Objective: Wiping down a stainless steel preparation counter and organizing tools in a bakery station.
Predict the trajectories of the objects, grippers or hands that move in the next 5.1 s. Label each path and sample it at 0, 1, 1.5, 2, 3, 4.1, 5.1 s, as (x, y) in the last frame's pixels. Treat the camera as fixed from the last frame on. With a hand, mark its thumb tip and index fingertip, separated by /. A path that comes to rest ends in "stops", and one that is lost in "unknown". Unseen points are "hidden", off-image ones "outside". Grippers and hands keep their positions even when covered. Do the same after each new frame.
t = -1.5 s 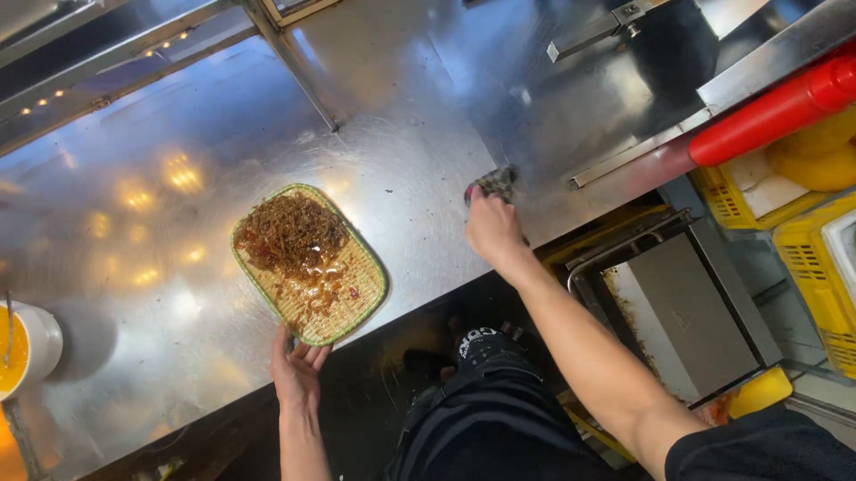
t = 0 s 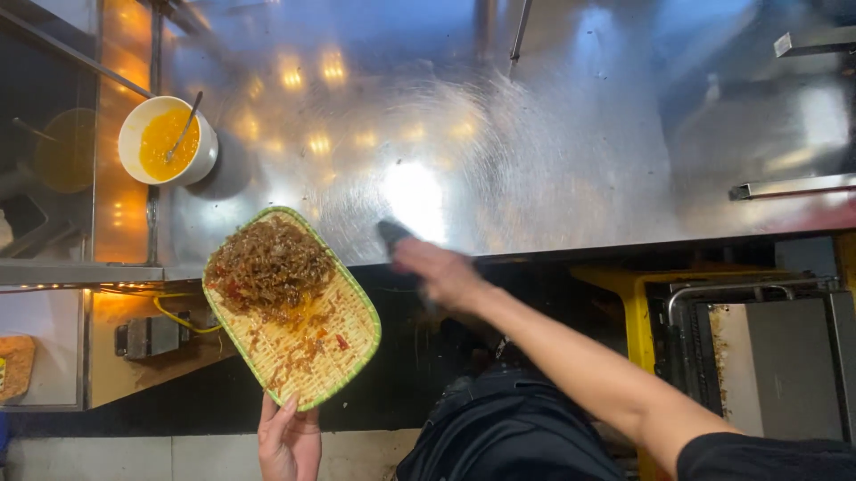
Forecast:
woven tray of shredded meat: (292, 307) (648, 156) (474, 249) (376, 294) (362, 310) (576, 160) (584, 23)
dark patterned cleaning cloth: (397, 240) (830, 209) (648, 69) (545, 107) (518, 151) (697, 179) (721, 210)
left hand: (291, 405)/(280, 370) (597, 196)/(596, 173) (458, 331)/(450, 304) (383, 387)/(369, 358) (366, 400)/(357, 370) (523, 213)/(526, 188) (561, 72)/(554, 75)
right hand: (439, 262)/(406, 251) outside (648, 68)/(655, 35) (564, 90)/(554, 62) (545, 122)/(526, 109) (720, 177)/(720, 148) (759, 192)/(746, 170)

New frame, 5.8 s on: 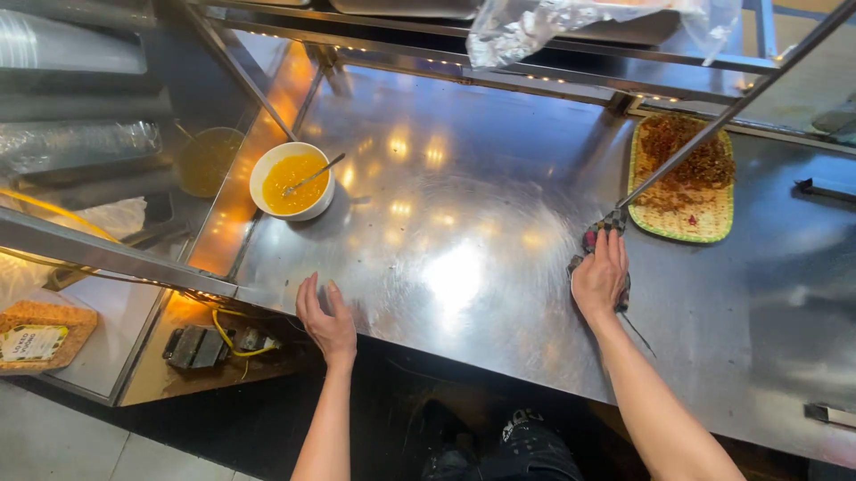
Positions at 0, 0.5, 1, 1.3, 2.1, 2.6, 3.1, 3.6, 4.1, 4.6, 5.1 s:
dark patterned cleaning cloth: (598, 254) (565, 139) (422, 126) (482, 93) (342, 77) (332, 81) (324, 105) (368, 149) (434, 78) (370, 120) (380, 116)
left hand: (335, 287)/(318, 275) (337, 264)/(309, 251) (343, 256)/(314, 242) (347, 249)/(316, 236) (352, 244)/(318, 232) (353, 242)/(319, 230) (356, 238)/(323, 225) (347, 243)/(315, 230) (346, 243)/(314, 231) (344, 243)/(314, 232) (336, 243)/(306, 232)
right hand: (591, 256)/(600, 231) (555, 124)/(570, 106) (443, 115)/(428, 92) (491, 80)/(493, 60) (345, 61)/(329, 49) (329, 53)/(316, 50) (320, 89)/(301, 89) (359, 133)/(346, 141) (437, 54)/(426, 47) (370, 109)/(353, 108) (388, 107)/(367, 94)

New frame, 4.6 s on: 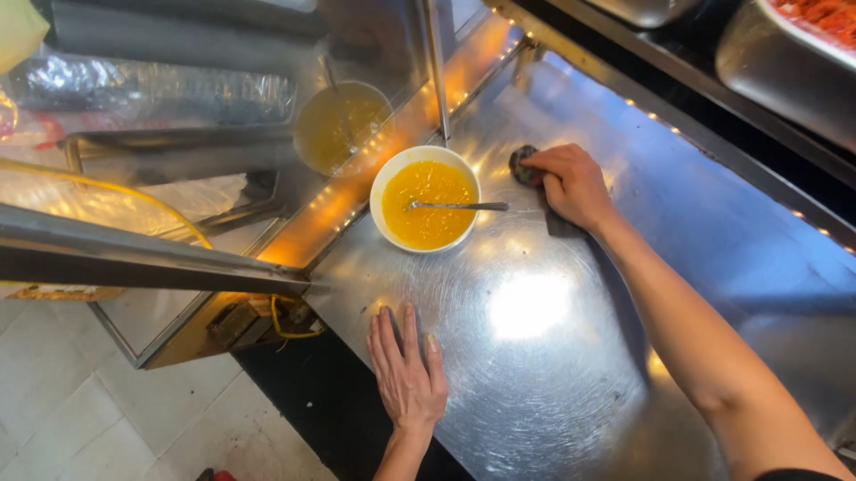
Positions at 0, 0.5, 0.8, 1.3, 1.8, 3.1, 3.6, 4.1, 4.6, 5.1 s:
dark patterned cleaning cloth: (543, 187) (559, 185) (453, 299) (424, 360) (336, 264) (313, 299) (297, 300) (311, 295) (310, 349) (336, 364)
left hand: (433, 342)/(405, 307) (424, 340)/(396, 307) (399, 370)/(362, 332) outside outside outside outside outside outside outside
right hand: (552, 173)/(531, 160) (576, 179)/(559, 151) (460, 305)/(445, 277) (444, 359)/(432, 323) (343, 253)/(327, 224) (310, 282)/(290, 263) (298, 287)/(272, 266) (305, 274)/(289, 256) (273, 349)/(251, 333) (299, 364)/(278, 349)

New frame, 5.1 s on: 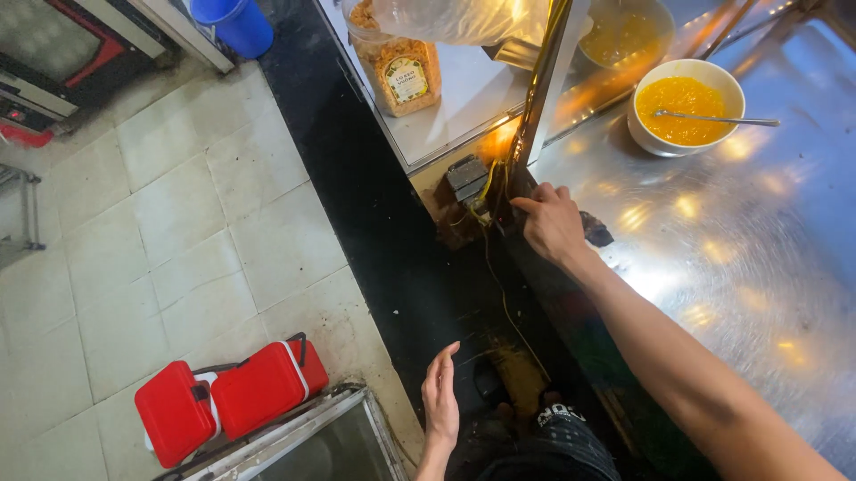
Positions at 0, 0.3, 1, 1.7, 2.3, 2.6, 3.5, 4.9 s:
dark patterned cleaning cloth: (568, 224) (630, 258) (501, 288) (413, 367) (349, 387) (377, 351) outside outside
left hand: (441, 356)/(454, 341) (427, 359)/(441, 345) (490, 333)/(473, 300) (354, 344)/(388, 344) (359, 360)/(359, 374) (329, 366)/(343, 364) (254, 214)/(271, 216) outside
right hand: (536, 217)/(516, 203) (664, 234)/(656, 214) (517, 283)/(511, 251) (587, 371)/(569, 349) (523, 377)/(507, 360) (370, 372)/(362, 334) outside outside

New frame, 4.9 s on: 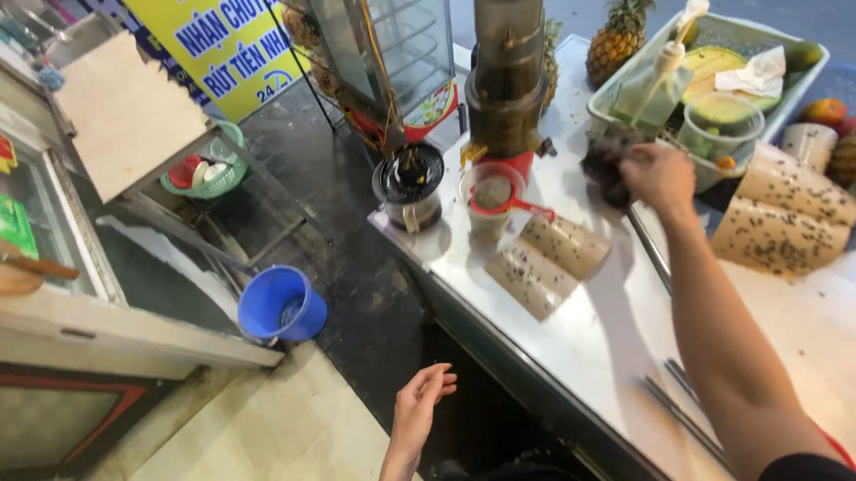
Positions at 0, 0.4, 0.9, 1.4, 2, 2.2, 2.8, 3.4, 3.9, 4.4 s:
dark patterned cleaning cloth: (611, 166) (523, 165) stops
small pineapple: (548, 69) (548, 69) (548, 69) (529, 87) (525, 76) (533, 50) (516, 50) (496, 50) stops
sticky fly paper sheet: (546, 262) (546, 262) (546, 262) (546, 262) (546, 262) (546, 262) (546, 262) (546, 262) (473, 246) (484, 246)
left hand: (434, 369)/(446, 364) (395, 201)/(407, 198) (456, 61)/(460, 63) (499, 88)/(492, 41) (512, 88)/(505, 53) (510, 68)/(514, 54) (489, 57)/(499, 45) (374, 40)/(378, 28) (309, 118)/(310, 113) (421, 246)/(425, 250)
right hand: (630, 164)/(636, 150) (599, 186)/(620, 194) (707, 244)/(707, 252) unknown

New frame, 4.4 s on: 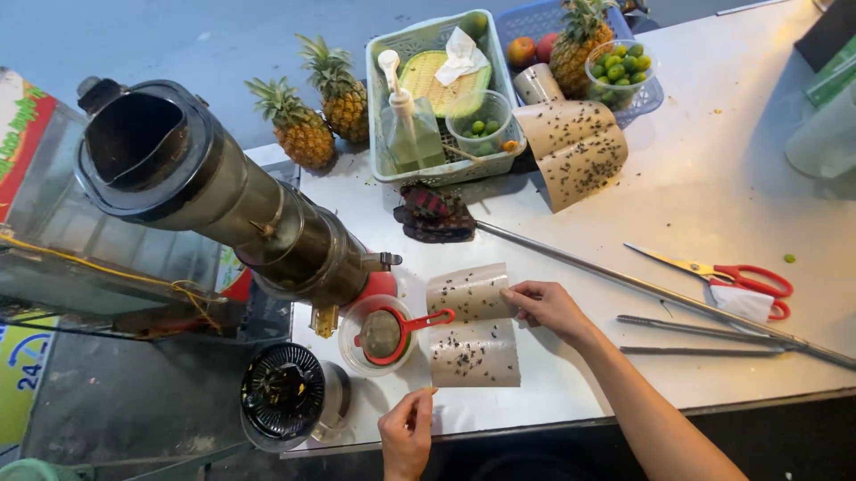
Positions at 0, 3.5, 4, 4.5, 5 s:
sticky fly paper sheet: (472, 327) (390, 54) stops
green-rimmed woven tray with crumpled tissue: (444, 81) (455, 46) (570, 174) (492, 366) (463, 361)
right hand: (508, 294)/(506, 301) (476, 28)/(484, 34) (623, 175)/(619, 173) (536, 386)/(530, 371) (691, 420)/(712, 383)

